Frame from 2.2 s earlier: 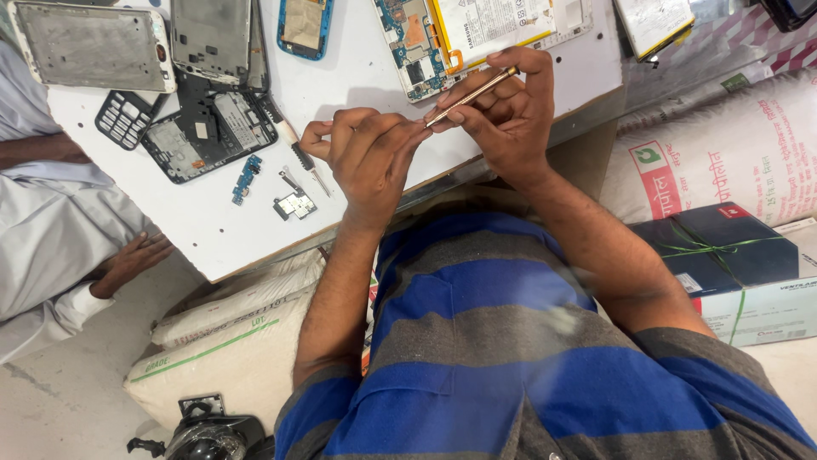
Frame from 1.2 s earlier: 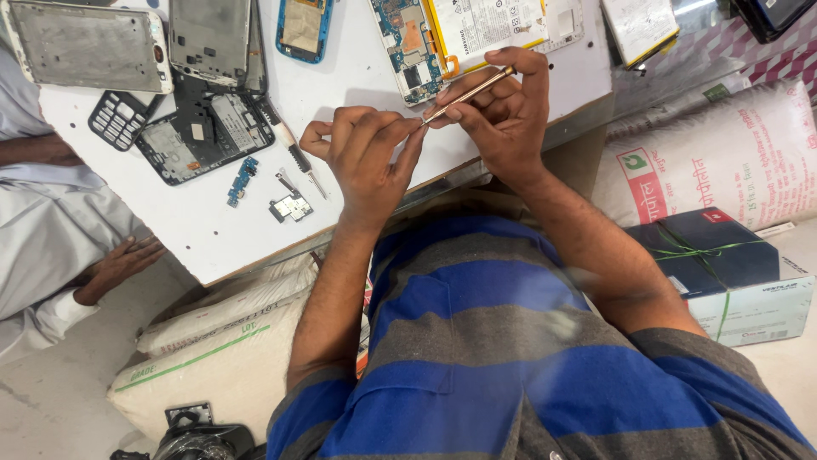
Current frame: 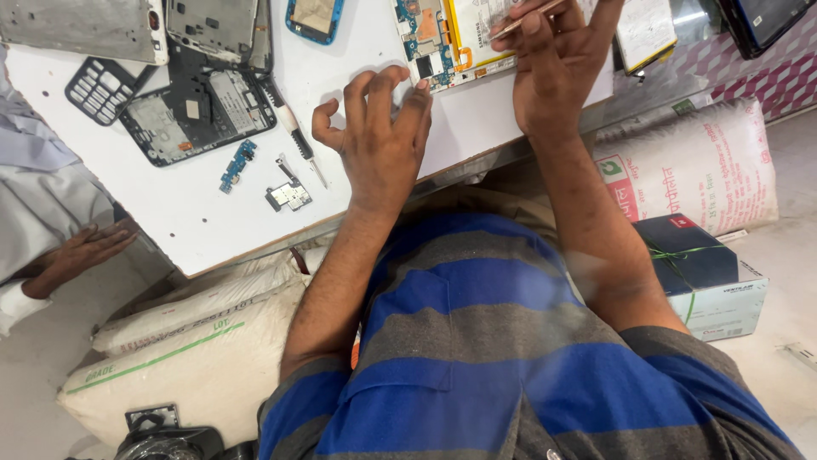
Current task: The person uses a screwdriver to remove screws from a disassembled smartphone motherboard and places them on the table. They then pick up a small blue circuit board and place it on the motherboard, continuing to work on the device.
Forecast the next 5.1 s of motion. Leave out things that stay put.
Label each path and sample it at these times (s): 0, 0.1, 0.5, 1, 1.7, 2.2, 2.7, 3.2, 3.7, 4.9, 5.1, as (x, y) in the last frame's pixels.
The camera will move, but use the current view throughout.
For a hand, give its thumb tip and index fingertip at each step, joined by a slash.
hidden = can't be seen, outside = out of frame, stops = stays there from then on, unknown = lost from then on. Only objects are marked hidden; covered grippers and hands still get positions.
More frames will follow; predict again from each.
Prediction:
copper-coloured precision screwdriver: (530, 17) (531, 18) (529, 23) (531, 15) (536, 15) (535, 13) (549, 9) (542, 15) (511, 53) (477, 68) (478, 68)
left hand: (423, 96)/(420, 95) (424, 96)/(419, 99) (429, 105)/(410, 81) (410, 106)/(402, 84) (425, 100)/(412, 65) (441, 92)/(417, 54) (431, 91)/(414, 57) (432, 91)/(415, 64) (435, 97)/(417, 63) (430, 95)/(412, 69) (430, 95)/(412, 69)
right hand: (533, 17)/outside (528, 18)/outside (513, 35)/outside (514, 27)/outside (526, 26)/outside (525, 22)/outside (537, 21)/outside (523, 27)/outside (494, 67)/(548, 7) (467, 74)/(488, 42) (467, 74)/(488, 43)

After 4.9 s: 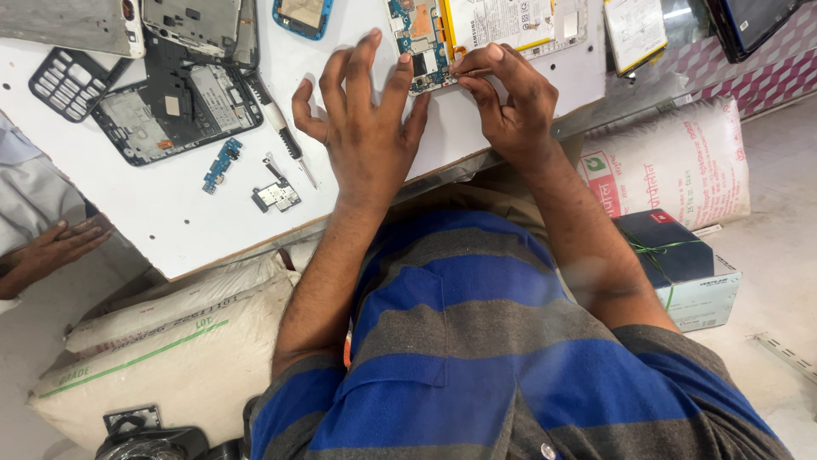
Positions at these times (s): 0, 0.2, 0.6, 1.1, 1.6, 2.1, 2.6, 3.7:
left hand: (424, 93)/(407, 67) (424, 93)/(407, 67) (425, 94)/(407, 66) (433, 95)/(422, 57) (434, 88)/(420, 54) (433, 87)/(417, 53) (430, 102)/(415, 70) (431, 90)/(423, 51)
right hand: (464, 73)/(491, 45) (464, 74)/(490, 46) (462, 76)/(489, 49) (463, 76)/(478, 54) (461, 62)/(479, 32) (460, 59)/(484, 32) (451, 75)/(473, 56) (474, 55)/(495, 31)

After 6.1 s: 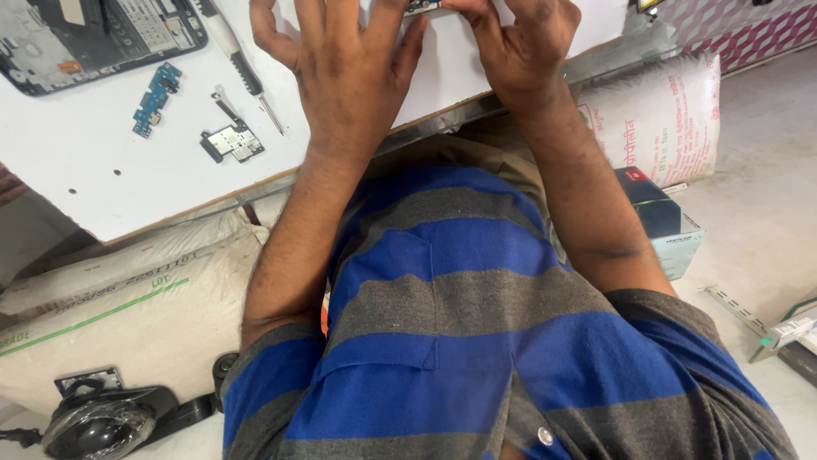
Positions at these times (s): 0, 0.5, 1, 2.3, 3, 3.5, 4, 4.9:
left hand: (414, 21)/outside (417, 26)/outside (421, 26)/outside (423, 27)/(412, 10) (429, 20)/(413, 23) (428, 20)/(415, 24) (429, 22)/(416, 21) (434, 27)/(421, 19)

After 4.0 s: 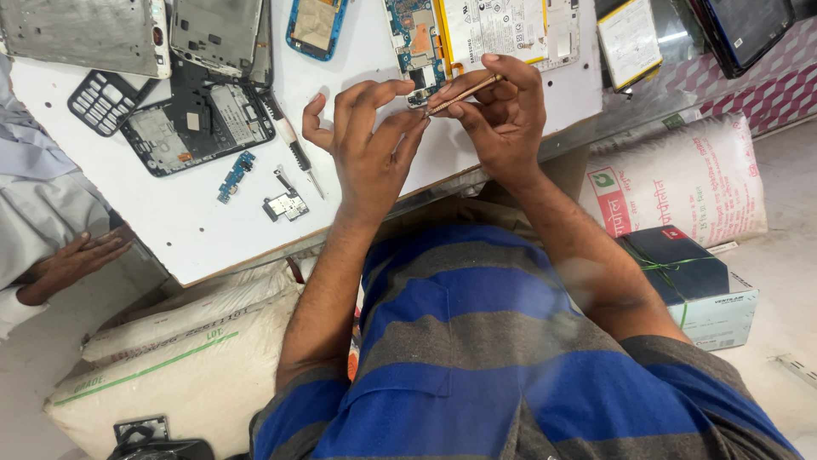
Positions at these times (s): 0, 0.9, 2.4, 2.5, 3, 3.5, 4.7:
copper-coloured precision screwdriver: (466, 93) (475, 91) (471, 98) (470, 98) (473, 90) (468, 98) (441, 97)
left hand: (429, 120)/(418, 121) (432, 124)/(422, 120) (437, 125)/(417, 119) (441, 128)/(417, 111) (428, 119)/(418, 116) (428, 117)/(419, 119) (421, 112)/(398, 74)
right hand: (456, 106)/(487, 58) (466, 103)/(501, 52) (461, 109)/(493, 68) (461, 110)/(493, 66) (465, 102)/(499, 54) (460, 108)/(490, 61) (438, 99)/(455, 67)

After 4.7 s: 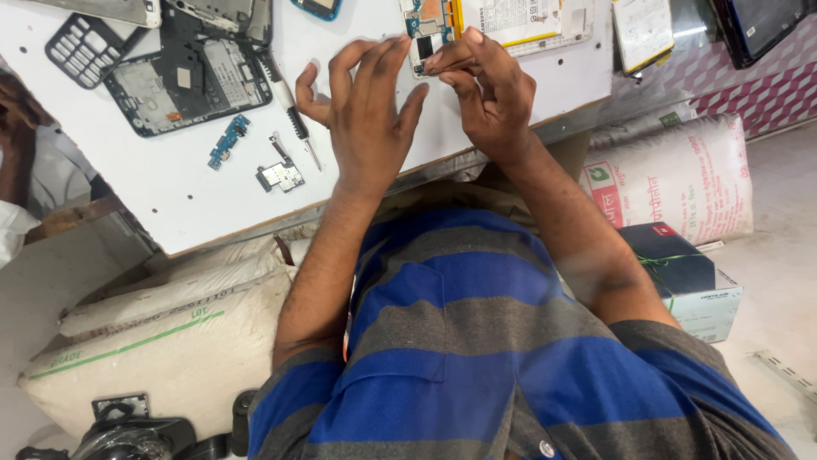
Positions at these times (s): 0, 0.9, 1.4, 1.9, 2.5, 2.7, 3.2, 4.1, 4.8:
copper-coloured precision screwdriver: (451, 64) (432, 72) (448, 63) (449, 66) (452, 65) (453, 64) (456, 63) (455, 65) (444, 72)
left hand: (425, 84)/(404, 38) (420, 87)/(404, 51) (421, 86)/(408, 77) (422, 84)/(408, 84) stops
right hand: (446, 67)/(469, 29) (435, 70)/(440, 53) (448, 66)/(472, 22) (444, 73)/(471, 26) (446, 78)/(480, 20) (448, 78)/(482, 19) (450, 76)/(485, 15) (449, 77)/(484, 19) (440, 80)/(462, 35)

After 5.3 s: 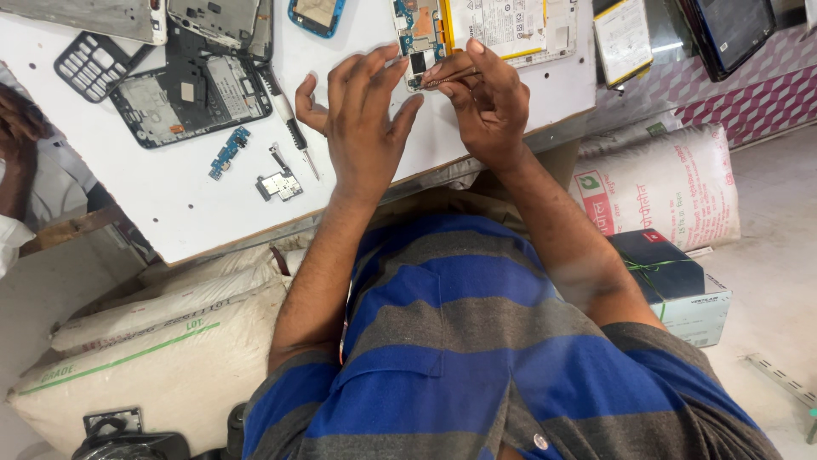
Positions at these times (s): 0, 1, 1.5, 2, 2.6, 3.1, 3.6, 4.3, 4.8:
copper-coloured precision screwdriver: (449, 77) (428, 80) hidden hidden hidden hidden hidden hidden hidden
left hand: (422, 99)/(405, 65) (416, 95)/(402, 67) (414, 97)/(400, 63) (416, 103)/(403, 73) (418, 105)/(406, 67) (420, 106)/(413, 80) (419, 108)/(415, 95) (422, 108)/(418, 90) (416, 102)/(416, 85)
right hand: (444, 84)/(471, 42) (428, 78)/(431, 59) (425, 74)/(421, 57) (412, 89)/(411, 71) (402, 91)/(405, 80) (436, 111)/(416, 104) (442, 102)/(429, 86) (436, 110)/(440, 102) (440, 107)/(442, 98)

